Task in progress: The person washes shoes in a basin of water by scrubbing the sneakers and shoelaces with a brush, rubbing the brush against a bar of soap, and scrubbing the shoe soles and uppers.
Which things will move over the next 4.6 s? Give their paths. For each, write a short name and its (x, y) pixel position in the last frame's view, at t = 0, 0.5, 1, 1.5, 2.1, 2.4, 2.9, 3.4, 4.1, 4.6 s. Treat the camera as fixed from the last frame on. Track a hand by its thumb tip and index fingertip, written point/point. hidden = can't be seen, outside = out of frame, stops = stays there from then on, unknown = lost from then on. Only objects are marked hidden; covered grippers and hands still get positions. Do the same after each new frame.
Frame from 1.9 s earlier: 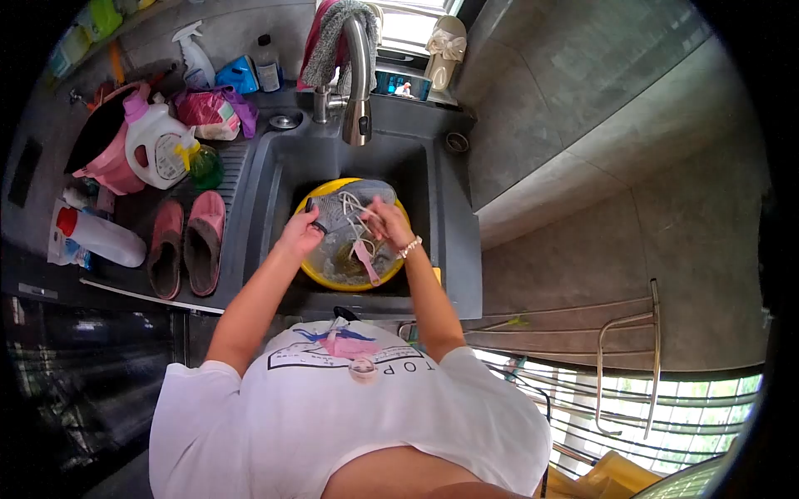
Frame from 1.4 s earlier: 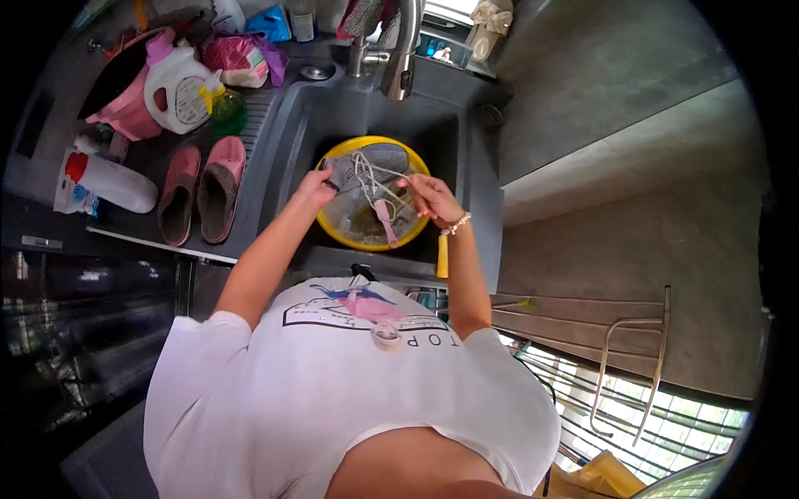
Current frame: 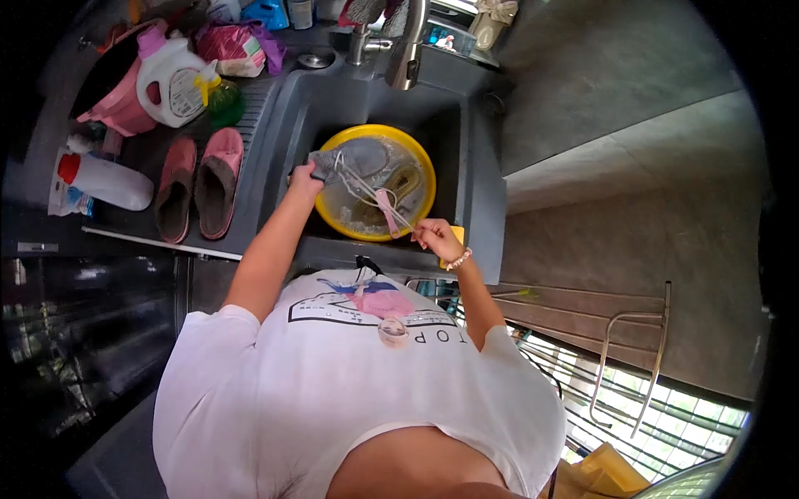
grey knit sneaker: (346, 161) (369, 173) (359, 176) (350, 184) (331, 141) (353, 154) (353, 165) (353, 175) stops
white shoelace: (365, 188) (368, 191) (369, 194) (359, 196) (352, 167) (352, 178) (360, 192) (367, 197) (367, 184) (372, 186)
left hand: (312, 159)/(316, 154) (336, 175)/(343, 169) (333, 164)/(349, 162) (339, 174)/(355, 178) (296, 140)/(318, 139) (316, 147)/(336, 147) (332, 153)/(354, 156) (335, 158)/(359, 163) (328, 147)/(346, 151) (326, 155)/(337, 162)
right hand: (420, 234)/(414, 239) (378, 201)/(383, 191) (368, 177)/(375, 173) (360, 197)/(367, 191) (394, 206)/(396, 208) (389, 170)/(394, 165) (351, 179)/(364, 180) (369, 169)/(367, 179) (405, 142)/(389, 144) (413, 141)/(399, 142)

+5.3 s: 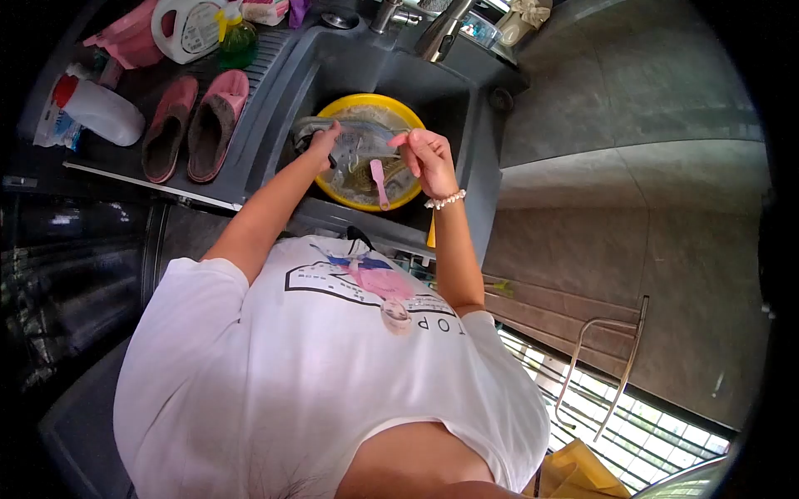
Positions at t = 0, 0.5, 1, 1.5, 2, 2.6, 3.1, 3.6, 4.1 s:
grey knit sneaker: (351, 141) (350, 136) (351, 137) (352, 137) (364, 134) (366, 133) (355, 129) (362, 131) (363, 131)
white shoelace: (378, 152) (384, 152) (391, 154) (386, 160) (373, 148) (378, 144) (361, 157) (393, 163) (477, 175)
left hand: (338, 117)/(335, 132) (334, 116)/(323, 129) (325, 121)/(320, 133) (323, 122)/(324, 129) (338, 118)/(351, 124) (355, 121)/(369, 127) (343, 113)/(358, 120) (333, 114)/(343, 122) (336, 113)/(345, 121)
right hand: (417, 130)/(397, 144) (424, 142)/(404, 156) (420, 157)/(407, 167) (431, 194)/(432, 213) (387, 161)/(392, 178) (378, 141)/(390, 144) (370, 130)/(368, 138) (438, 145)/(422, 157) (523, 163)/(503, 196)

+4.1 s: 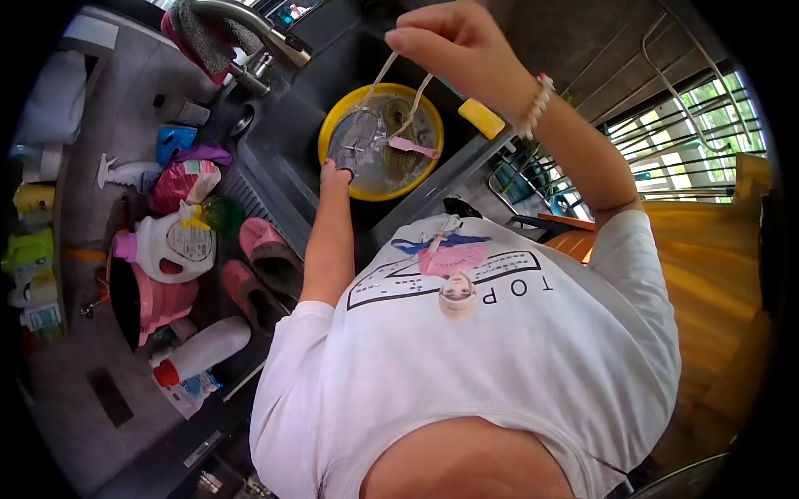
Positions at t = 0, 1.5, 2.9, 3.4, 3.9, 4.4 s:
grey knit sneaker: (355, 140) (336, 150) (359, 137) (360, 139) (345, 159) (353, 135)
white shoelace: (395, 82) (378, 147) (372, 146) (316, 185) (343, 120) (358, 118)
left hand: (326, 156)/(337, 151) (354, 147)/(353, 159) (342, 154)/(353, 148) (345, 164)/(353, 159) (332, 168)/(341, 165) (309, 91)/(319, 84)
right hand: (398, 34)/(428, 65) (365, 128)/(360, 126) (370, 161)/(375, 145) (327, 184)/(330, 185) (341, 111)/(352, 121) (332, 85)/(333, 96)

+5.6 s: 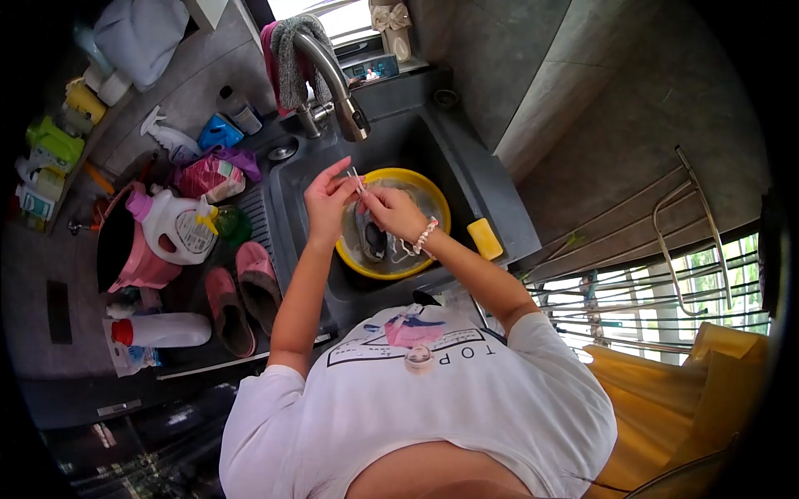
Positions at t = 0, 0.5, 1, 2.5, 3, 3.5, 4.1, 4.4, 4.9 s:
white shoelace: (370, 207) (366, 204) (368, 207) (296, 176) (313, 199) (384, 241) (384, 233) (386, 243) (395, 256)
pink scrubbing brush: (419, 242) (419, 242) (419, 242) (419, 242) (419, 242) (419, 242) (419, 242) (419, 242) (412, 223)
left hand: (354, 178)/(351, 162) (357, 185)/(355, 167) (358, 188)/(358, 177) (171, 140)/(168, 135) (203, 155)/(204, 145) (353, 214)/(356, 210) (375, 224)/(373, 220) (374, 226)/(373, 224) (391, 244)/(392, 239)
right hand: (365, 194)/(367, 212) (366, 201)/(368, 215) (364, 202)/(368, 217) (425, 211)/(419, 213) (423, 216)/(421, 217) (393, 226)/(394, 219) (387, 222)/(390, 216) (397, 218)/(401, 217) (413, 244)/(420, 226)

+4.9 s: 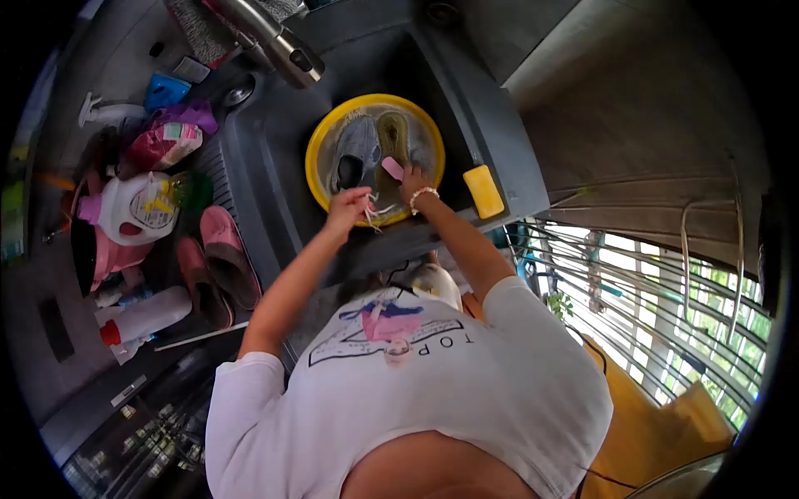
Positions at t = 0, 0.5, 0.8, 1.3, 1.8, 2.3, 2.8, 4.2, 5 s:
white shoelace: (373, 212) (379, 203) (374, 200) (368, 192) (359, 181) (281, 124) (255, 129) (480, 54) (489, 92)
pink scrubbing brush: (395, 170) (399, 153) (393, 150) (388, 150) (393, 153) (394, 161) (396, 180) (435, 202) (441, 189)
left hand: (367, 198)/(370, 190) (368, 181)/(367, 177) (388, 208)/(376, 189) (358, 207)/(354, 205) (343, 174)/(342, 170) (263, 103)/(256, 106) (198, 101)/(193, 102) (514, 18)/(509, 14) (511, 81)/(505, 75)
right hand: (399, 187)/(408, 166) (399, 164)/(401, 147) (396, 162)/(395, 148) (393, 163)/(393, 148) (397, 162)/(402, 155) (398, 163)/(399, 159) (396, 176)/(399, 179) (419, 200)/(424, 200) (426, 201)/(428, 193)

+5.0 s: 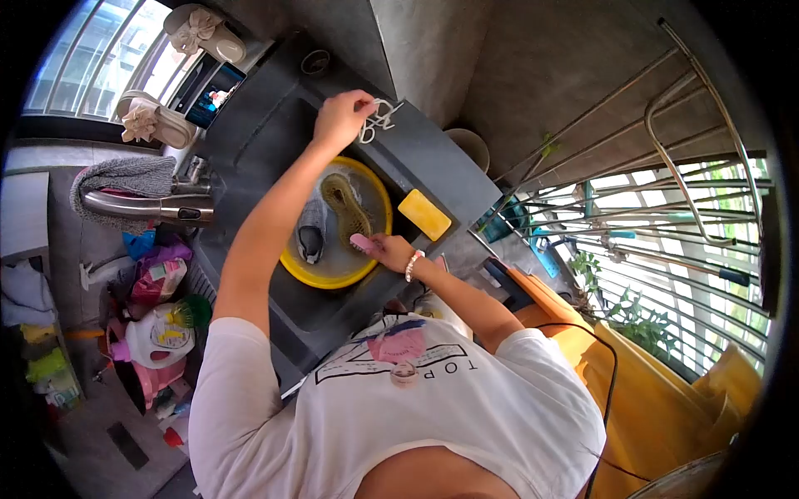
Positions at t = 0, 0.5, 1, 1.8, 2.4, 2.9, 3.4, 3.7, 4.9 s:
grey knit sneaker: (312, 228) (312, 228) (312, 228) (309, 213) (311, 209) (313, 221) (315, 223) (314, 225) (313, 229)
white shoelace: (377, 120) (387, 106) (381, 117) stops
pink scrubbing brush: (363, 243) (362, 244) (359, 244) (320, 219) (319, 217) hidden hidden hidden (318, 224)
left hand: (375, 105)/(369, 100) (380, 111)/(376, 106) (369, 146)/(363, 125) (328, 236)/(323, 238) (302, 215)/(311, 207) (305, 229)/(314, 220) (300, 225)/(310, 214) (323, 222)/(323, 222) (298, 230)/(307, 219)
right hand: (369, 251)/(372, 241) (367, 253)/(370, 240) (366, 255)/(366, 239) (323, 222)/(315, 210) (323, 226)/(317, 212) (327, 231)/(330, 230) (327, 217)/(329, 212) (331, 217)/(336, 215) (325, 232)/(319, 226)

